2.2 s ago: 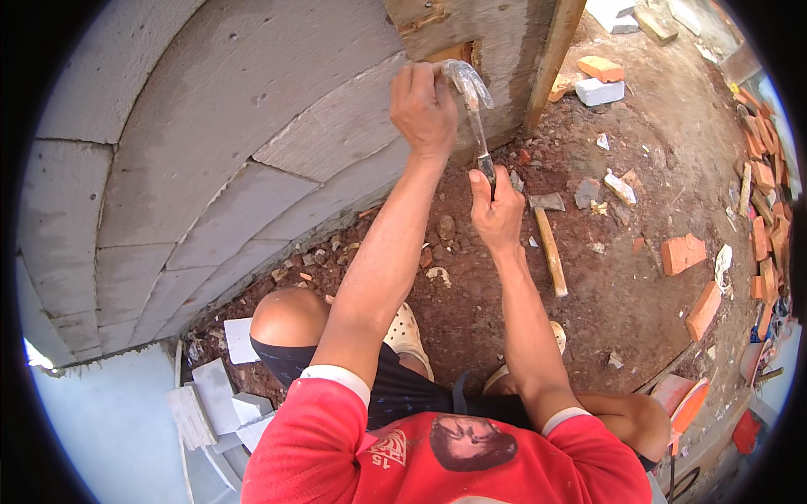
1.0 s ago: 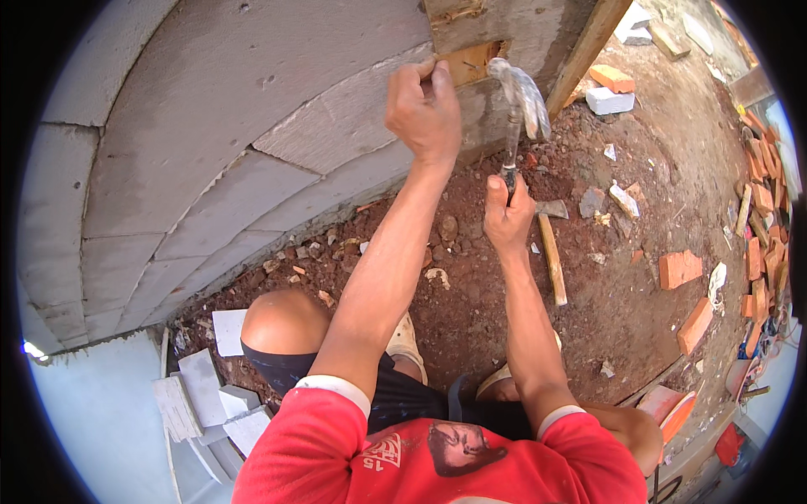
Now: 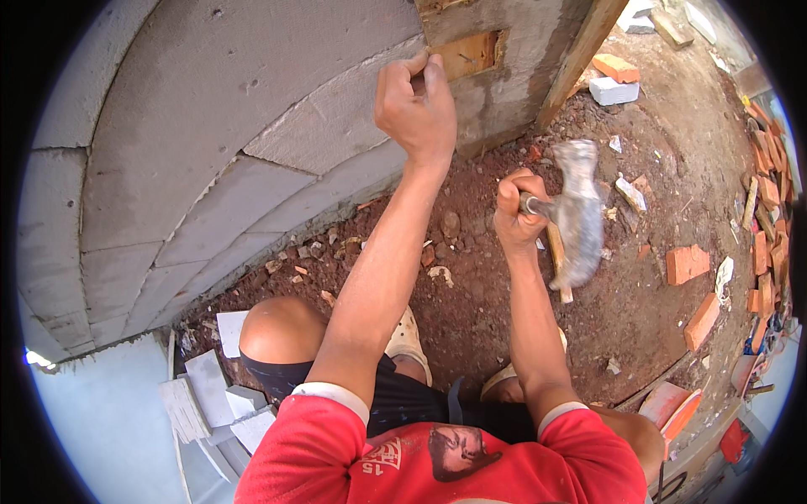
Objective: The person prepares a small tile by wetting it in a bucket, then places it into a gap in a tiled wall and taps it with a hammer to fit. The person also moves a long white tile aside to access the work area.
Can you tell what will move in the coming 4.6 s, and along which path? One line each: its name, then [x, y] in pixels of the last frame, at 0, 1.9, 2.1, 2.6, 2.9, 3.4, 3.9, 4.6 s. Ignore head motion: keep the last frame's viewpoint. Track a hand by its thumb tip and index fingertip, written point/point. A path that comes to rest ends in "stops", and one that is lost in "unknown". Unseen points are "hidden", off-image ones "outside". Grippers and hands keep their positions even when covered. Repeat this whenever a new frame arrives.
metal claw hammer with black grip: [541, 207] [524, 162] [499, 137] [508, 159] [502, 147] [503, 142] [489, 135] [501, 196]
right hand: [504, 181]/[509, 190] [487, 160]/[491, 163] [487, 161]/[492, 165] [488, 155]/[493, 161] [484, 159]/[488, 159] [486, 153]/[489, 158] [480, 154]/[484, 161] [491, 228]/[500, 232]

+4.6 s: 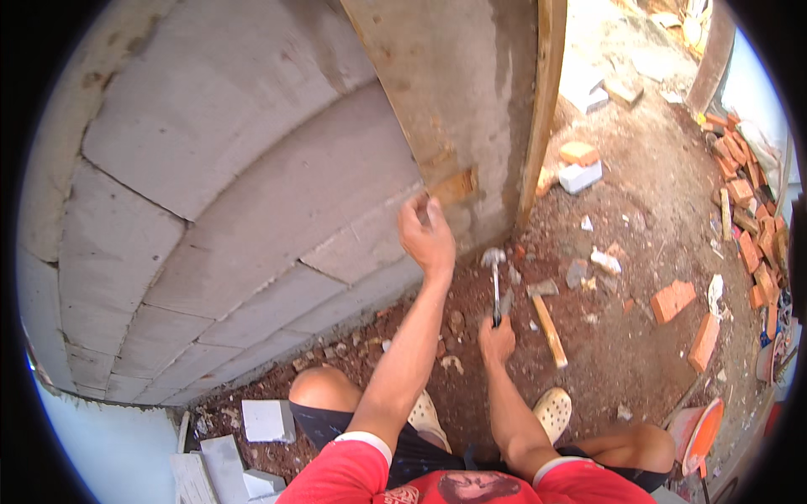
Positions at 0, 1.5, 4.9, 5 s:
metal claw hammer with black grip: [496, 292] [565, 347] [645, 401] [645, 401]
right hand: [490, 319]/[498, 322] [559, 404]/[568, 405] unknown

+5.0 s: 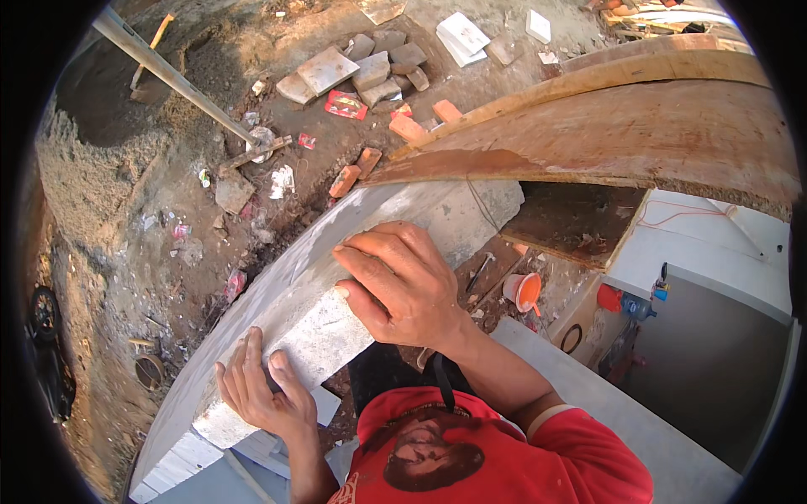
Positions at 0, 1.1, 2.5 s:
left hand: [273, 354]/[253, 331] [253, 323]/[237, 312] [245, 314]/[227, 308]
right hand: [351, 286]/[347, 252] [423, 305]/[434, 280] [703, 146]/[678, 103]

